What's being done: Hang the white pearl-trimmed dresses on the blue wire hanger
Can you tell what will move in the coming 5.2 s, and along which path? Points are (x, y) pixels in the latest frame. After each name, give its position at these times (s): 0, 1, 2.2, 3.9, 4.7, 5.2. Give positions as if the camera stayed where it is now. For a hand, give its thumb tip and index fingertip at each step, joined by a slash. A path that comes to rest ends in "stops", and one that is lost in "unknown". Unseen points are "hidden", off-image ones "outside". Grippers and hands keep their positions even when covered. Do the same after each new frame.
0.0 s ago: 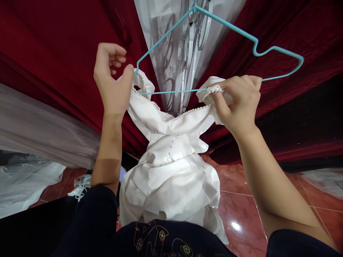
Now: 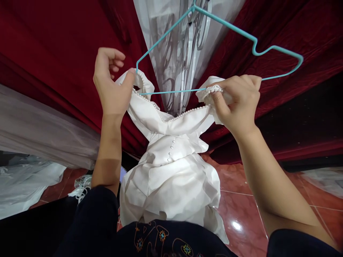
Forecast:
blue wire hanger: (194, 90) (194, 89) (196, 87) (192, 91) (193, 91) (185, 92)
left hand: (131, 79)/(126, 64) (137, 76)/(138, 70) (172, 94)/(190, 92) (170, 97)/(186, 96) (169, 97)/(185, 96) (146, 86)/(150, 68)
right hand: (212, 90)/(208, 95) (211, 91)/(206, 92) (223, 91)/(220, 87) unknown

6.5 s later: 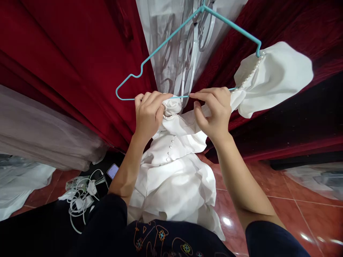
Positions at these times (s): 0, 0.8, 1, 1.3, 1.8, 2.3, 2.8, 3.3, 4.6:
blue wire hanger: (188, 96) (194, 93) (197, 92) (195, 93) stops
left hand: (162, 100)/(172, 96) (150, 99)/(163, 96) (155, 98)/(167, 97) (160, 101)/(173, 97) (114, 98)/(114, 101) (108, 50)/(110, 49) (108, 45)/(110, 46) (152, 52)/(147, 63) (174, 97)/(189, 100)
right hand: (197, 105)/(189, 98) (289, 67)/(290, 66) (244, 100)/(247, 97) (204, 98)/(205, 100) (205, 98)/(205, 100) (203, 98)/(205, 101) (202, 99)/(203, 102) (203, 99)/(204, 100) (283, 40)/(283, 35)

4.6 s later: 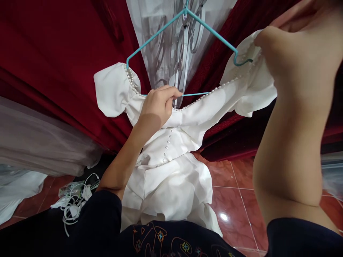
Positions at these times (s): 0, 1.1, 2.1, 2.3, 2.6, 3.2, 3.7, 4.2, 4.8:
blue wire hanger: (188, 95) (180, 93) stops
left hand: (168, 98)/(182, 101) (169, 99)/(179, 100) (174, 111)/(177, 110) (174, 110)/(175, 109) (172, 112)/(175, 107) (160, 106)/(153, 105) (151, 105)/(136, 102) (126, 92)/(109, 91) (94, 87)/(82, 86)
right hand: (267, 43)/(267, 38) (185, 102)/(179, 96) (186, 111)/(183, 101) (187, 111)/(191, 103) (195, 101)/(196, 98) (188, 97)/(190, 93) (188, 99)/(194, 97) (190, 98)/(189, 92) (191, 97)/(190, 95)

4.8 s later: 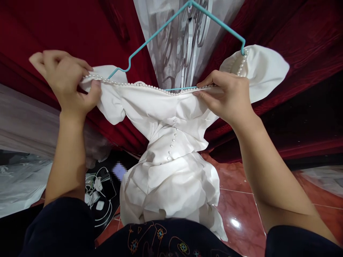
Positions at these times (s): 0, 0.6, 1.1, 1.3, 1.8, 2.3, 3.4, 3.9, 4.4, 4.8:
blue wire hanger: (186, 89) (184, 87) (181, 85) (178, 86) (179, 83) (186, 85) (193, 88) (192, 87) (191, 88) (194, 86)
left hand: (102, 86)/(92, 86) (133, 112)/(134, 111) (152, 102)/(154, 103) (148, 98)/(148, 100) (146, 95)/(144, 98) (151, 100)/(151, 102) (137, 62)/(141, 37) (133, 73)/(138, 71) (136, 52)/(138, 52) (177, 85)/(192, 79)
right hand: (196, 94)/(195, 92) (197, 92)/(196, 91) (235, 65)/(253, 37) (238, 63)/(235, 52) (265, 77)/(266, 83) (211, 86)/(205, 86) (220, 89)/(216, 86) (222, 90)/(218, 86) (216, 90)/(214, 90) (217, 89)/(215, 89)

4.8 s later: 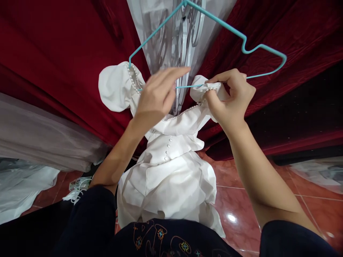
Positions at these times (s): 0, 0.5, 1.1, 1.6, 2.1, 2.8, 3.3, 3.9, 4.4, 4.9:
blue wire hanger: (189, 86) (188, 87) (186, 88) (187, 92) (187, 90) (181, 89) (185, 86) (183, 89) (179, 86) (177, 85)
left hand: (172, 86)/(186, 80) (163, 96)/(183, 94) (163, 97)/(180, 96) (164, 98)/(182, 96) (164, 96)/(182, 95) (126, 78)/(108, 58) (105, 97)/(106, 94) (151, 94)/(159, 82) (149, 92)/(157, 92) (149, 92)/(155, 93)
right hand: (211, 89)/(210, 89) (280, 74)/(286, 86) (275, 79)/(279, 87) (263, 16)/(296, 20) (245, 37)/(235, 46) (190, 95)/(182, 89) (193, 87)/(188, 88) (189, 90)/(185, 90) (239, 59)/(235, 49) (249, 89)/(249, 85)

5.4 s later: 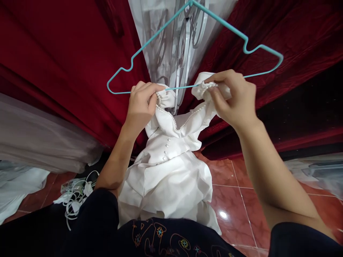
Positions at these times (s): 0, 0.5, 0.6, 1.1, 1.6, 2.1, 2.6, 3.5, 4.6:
left hand: (155, 92)/(165, 93) (141, 109)/(142, 105) (130, 101)/(129, 101) (126, 46)/(117, 50) (176, 87)/(190, 84) (167, 93)/(183, 94) (165, 95)/(182, 95) (149, 84)/(142, 63) (153, 96)/(166, 90)
right hand: (213, 90)/(205, 85) (214, 86)/(207, 83) (213, 87)/(207, 83) (210, 89)/(205, 86) (211, 89)/(208, 88) (256, 84)/(267, 94) (268, 41)/(287, 46) (193, 97)/(188, 89) (192, 98)/(190, 90)

